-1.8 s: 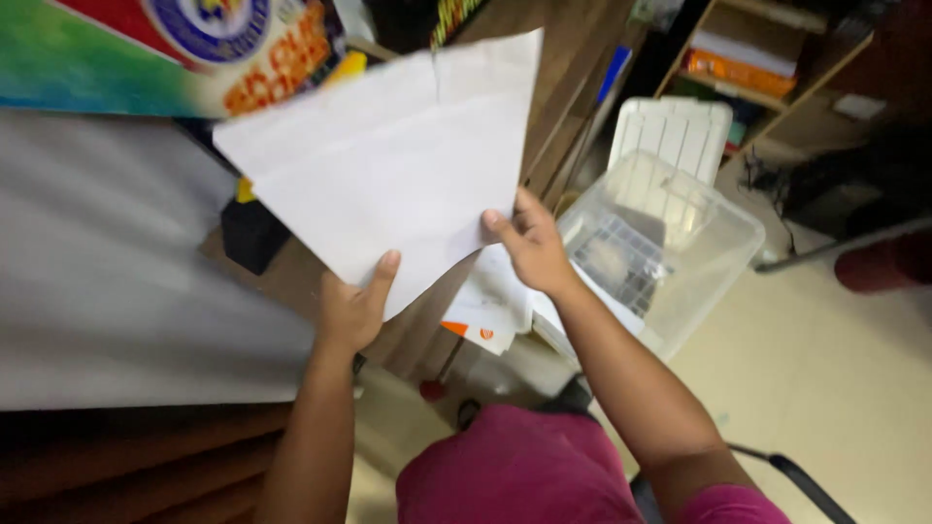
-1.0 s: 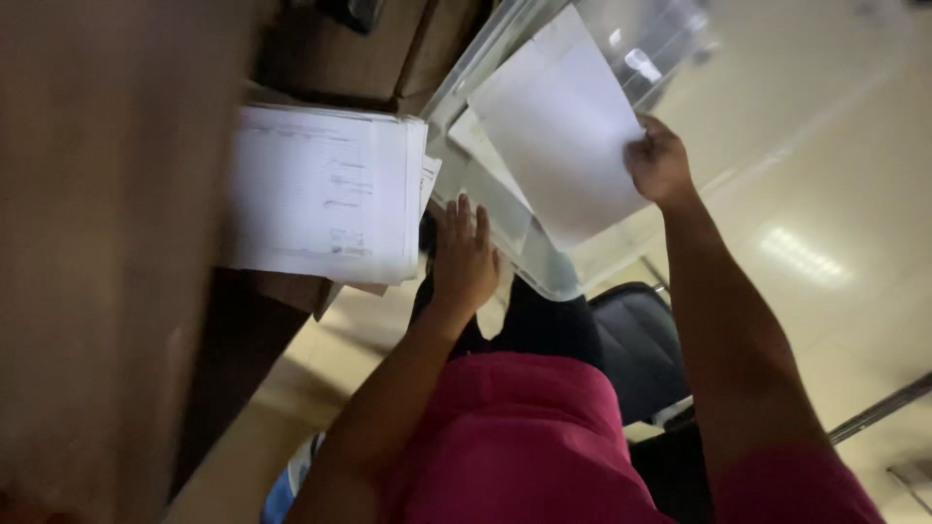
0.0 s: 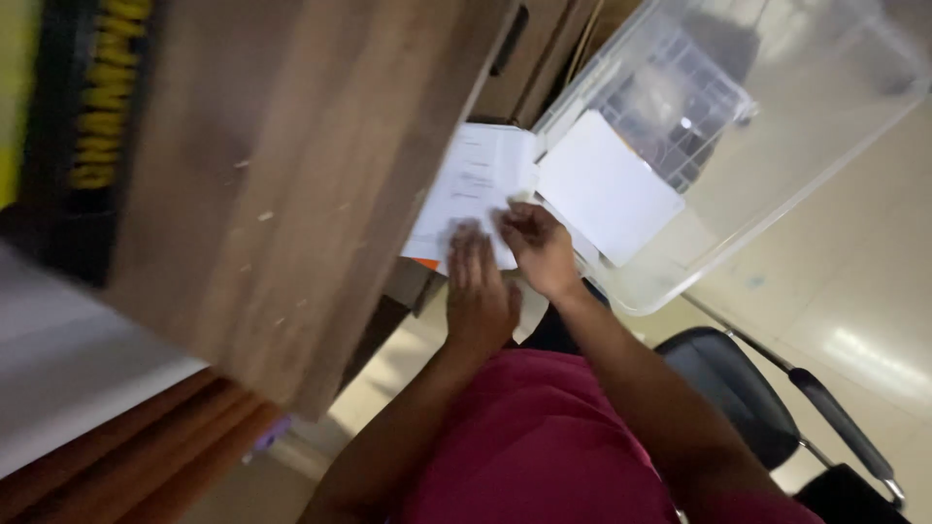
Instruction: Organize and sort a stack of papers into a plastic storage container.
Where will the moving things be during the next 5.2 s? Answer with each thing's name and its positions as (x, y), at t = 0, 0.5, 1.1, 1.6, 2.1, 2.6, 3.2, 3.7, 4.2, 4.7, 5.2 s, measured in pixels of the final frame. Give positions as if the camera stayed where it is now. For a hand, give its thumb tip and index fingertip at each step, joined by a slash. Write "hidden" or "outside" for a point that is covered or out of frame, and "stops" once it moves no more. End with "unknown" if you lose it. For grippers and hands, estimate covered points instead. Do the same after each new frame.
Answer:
printed letter with two round logos: (469, 189) (475, 181) (550, 307) (530, 374) (399, 352) (355, 364) (338, 314) (444, 363) (703, 221) (610, 162) (593, 173)
left hand: (516, 279)/(491, 237) (467, 283)/(443, 240) (446, 341)/(491, 304) (494, 385)/(518, 346) (344, 381)/(367, 342) (292, 307)/(317, 265) (228, 273)/(289, 243) (400, 331)/(422, 290) (609, 244)/(608, 249) (592, 260)/(579, 254) (583, 259)/(546, 232)
right hand: (510, 227)/(507, 209) (454, 216)/(462, 208) (624, 373)/(617, 354) (604, 418)/(600, 362) (588, 243)/(555, 212) (509, 351)/(411, 337) (487, 271)/(463, 252) (559, 317)/(572, 248) (756, 210)/(756, 192) (645, 155)/(642, 141) (619, 195)/(641, 160)

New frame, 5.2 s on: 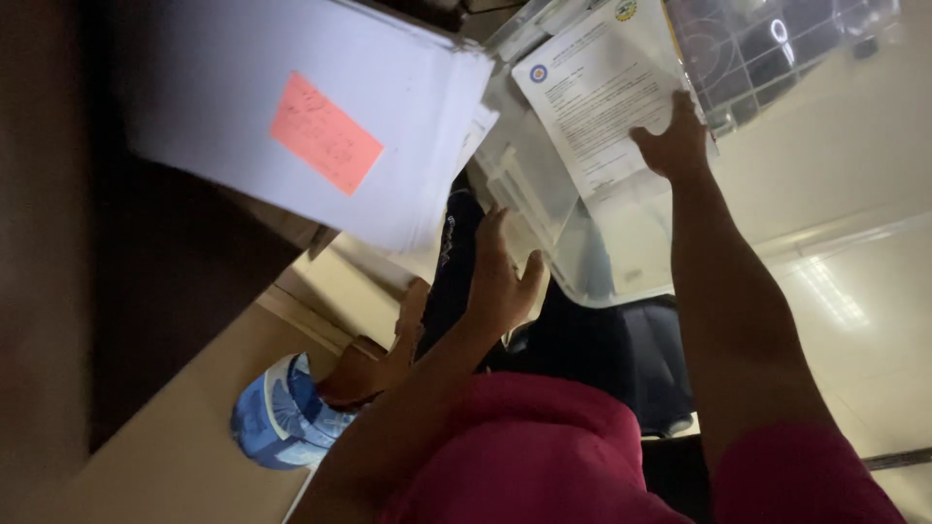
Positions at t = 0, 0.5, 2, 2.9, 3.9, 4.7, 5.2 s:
white paper with orange sticky note: (309, 119) (309, 119) (462, 353) (635, 127) (610, 126) stops
left hand: (535, 256)/(499, 209) (410, 259)/(325, 208) (402, 375)/(427, 373) (530, 254)/(491, 197) (467, 302)/(435, 260) (397, 274)/(328, 197) (391, 272)/(295, 190)
right hand: (634, 131)/(683, 87) (592, 218)/(599, 203) (501, 362)/(518, 327) (677, 159)/(682, 133) (626, 180)/(644, 154) (444, 291)/(445, 272) (415, 289)/(413, 266)

